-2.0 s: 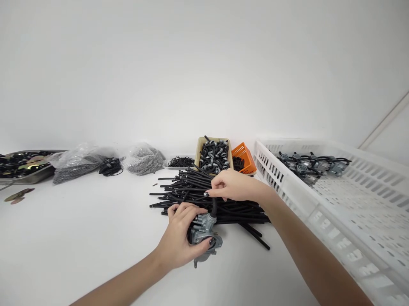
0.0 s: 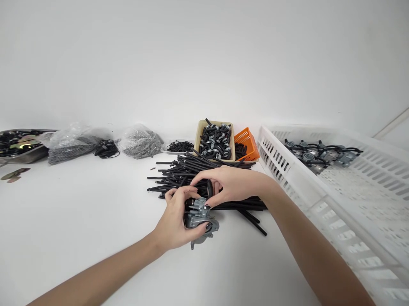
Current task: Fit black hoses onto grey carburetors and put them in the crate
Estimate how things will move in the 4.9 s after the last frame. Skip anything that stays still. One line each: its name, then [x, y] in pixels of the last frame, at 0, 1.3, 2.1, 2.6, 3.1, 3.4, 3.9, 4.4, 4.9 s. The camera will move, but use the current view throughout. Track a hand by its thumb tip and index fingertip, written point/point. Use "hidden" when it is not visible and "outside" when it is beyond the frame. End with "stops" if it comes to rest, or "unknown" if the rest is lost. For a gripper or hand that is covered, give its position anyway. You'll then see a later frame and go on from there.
grey carburetor with black elbow cap: [200, 219] [199, 219] [199, 215] [199, 216] [199, 216] [199, 216] [199, 217] [205, 223] [211, 231]
black rubber hose: hidden hidden hidden hidden hidden hidden hidden [205, 175] [250, 133]
left hand: [204, 223]/[197, 196] [203, 222]/[197, 191] [202, 220]/[194, 188] [202, 222]/[195, 190] [203, 219]/[196, 192] stops
right hand: [210, 207]/[193, 189] [213, 207]/[202, 208] [221, 194]/[208, 198] [218, 193]/[209, 200] [218, 194]/[208, 200] [217, 193]/[208, 201] [219, 196]/[208, 193] [209, 175]/[206, 178] [258, 117]/[255, 102]

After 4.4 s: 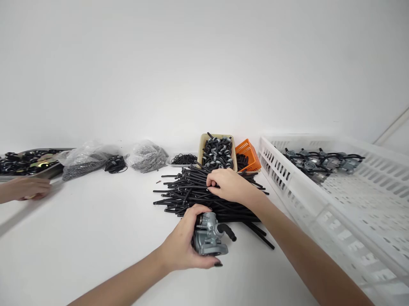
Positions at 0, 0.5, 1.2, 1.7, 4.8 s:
grey carburetor with black elbow cap: [210, 235] [216, 243] [199, 180] [116, 97] hidden
black rubber hose: [208, 187] [248, 146] [286, 120] [297, 112] [280, 147]
right hand: [212, 186]/[210, 189] [254, 132]/[250, 119] [287, 110]/[277, 126] [287, 97]/[275, 114] [208, 128]/[208, 143]

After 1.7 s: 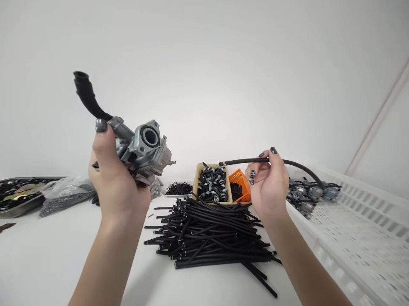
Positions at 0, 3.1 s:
black rubber hose: [276, 161] [267, 189]
right hand: [267, 149]/[261, 160] [209, 170]/[209, 182]

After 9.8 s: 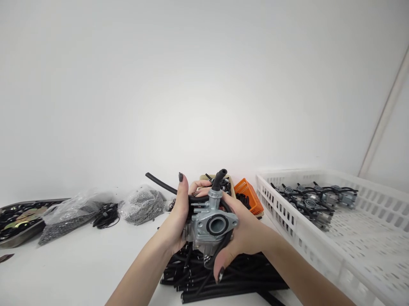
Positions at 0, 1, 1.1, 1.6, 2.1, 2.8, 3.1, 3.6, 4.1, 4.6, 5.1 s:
grey carburetor with black elbow cap: [212, 226] [221, 208] [220, 204] [184, 181] [186, 182] [197, 187] [196, 187] [196, 188] [202, 190] [190, 189] [190, 191]
black rubber hose: [189, 196] [213, 199] [213, 195] [187, 175] [188, 175] [202, 176] [200, 176] [201, 181] [206, 184] [193, 195] [193, 199]
left hand: [185, 170]/[212, 182] [217, 208]/[214, 175] [218, 204]/[211, 173] [206, 180]/[175, 159] [208, 181]/[178, 160] [208, 181]/[190, 168] [206, 180]/[189, 169] [203, 177]/[190, 169] [206, 179]/[198, 171] [176, 169]/[192, 169] [177, 168]/[192, 171]
right hand: [216, 286]/[197, 197] [241, 247]/[210, 183] [240, 239]/[212, 178] [229, 183]/[229, 185] [216, 199]/[209, 199] [219, 193]/[218, 194] [221, 194]/[219, 197] [212, 197]/[214, 176] [212, 192]/[216, 179] [216, 200]/[220, 196] [209, 212]/[203, 215]

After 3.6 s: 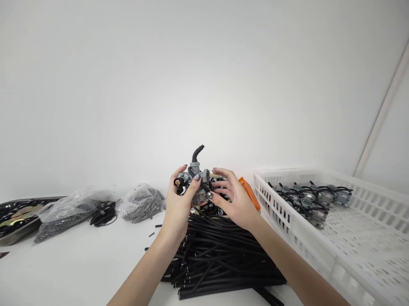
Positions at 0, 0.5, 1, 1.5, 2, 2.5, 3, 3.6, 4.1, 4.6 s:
grey carburetor with black elbow cap: [194, 185] [200, 188] [188, 187] [188, 188] [184, 186] [192, 196] [194, 199] [194, 196] [194, 188] [220, 140]
black rubber hose: [199, 179] [204, 182] [192, 193] [191, 196] [186, 195] [187, 205] [187, 208] [188, 206] [188, 186] [219, 140]
left hand: [201, 175]/[189, 167] [204, 177]/[196, 169] [175, 167]/[191, 168] [176, 165]/[190, 169] [172, 166]/[187, 173] [181, 168]/[196, 171] [186, 174]/[194, 178] [181, 169]/[195, 172] [172, 170]/[186, 168] [151, 154]/[168, 151]
right hand: [210, 194]/[212, 174] [209, 190]/[214, 177] [214, 197]/[217, 193] [207, 209]/[200, 212] [205, 210]/[209, 208] [201, 214]/[202, 174] [202, 219]/[201, 179] [207, 212]/[204, 173] [198, 210]/[209, 169] [218, 159]/[237, 128]

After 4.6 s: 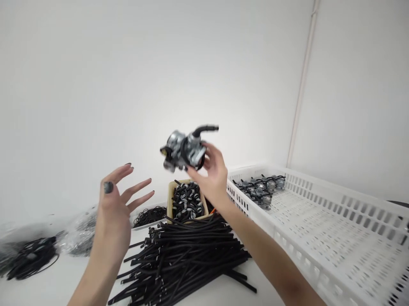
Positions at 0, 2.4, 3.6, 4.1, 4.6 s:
grey carburetor with black elbow cap: [185, 151] [271, 188] hidden [271, 188] [274, 188]
left hand: [113, 172]/[132, 166] [165, 184]/[165, 178] [175, 192]/[175, 184] [173, 193]/[174, 183] [177, 197]/[175, 186]
right hand: [184, 168]/[198, 141] [271, 189]/[271, 185] unknown

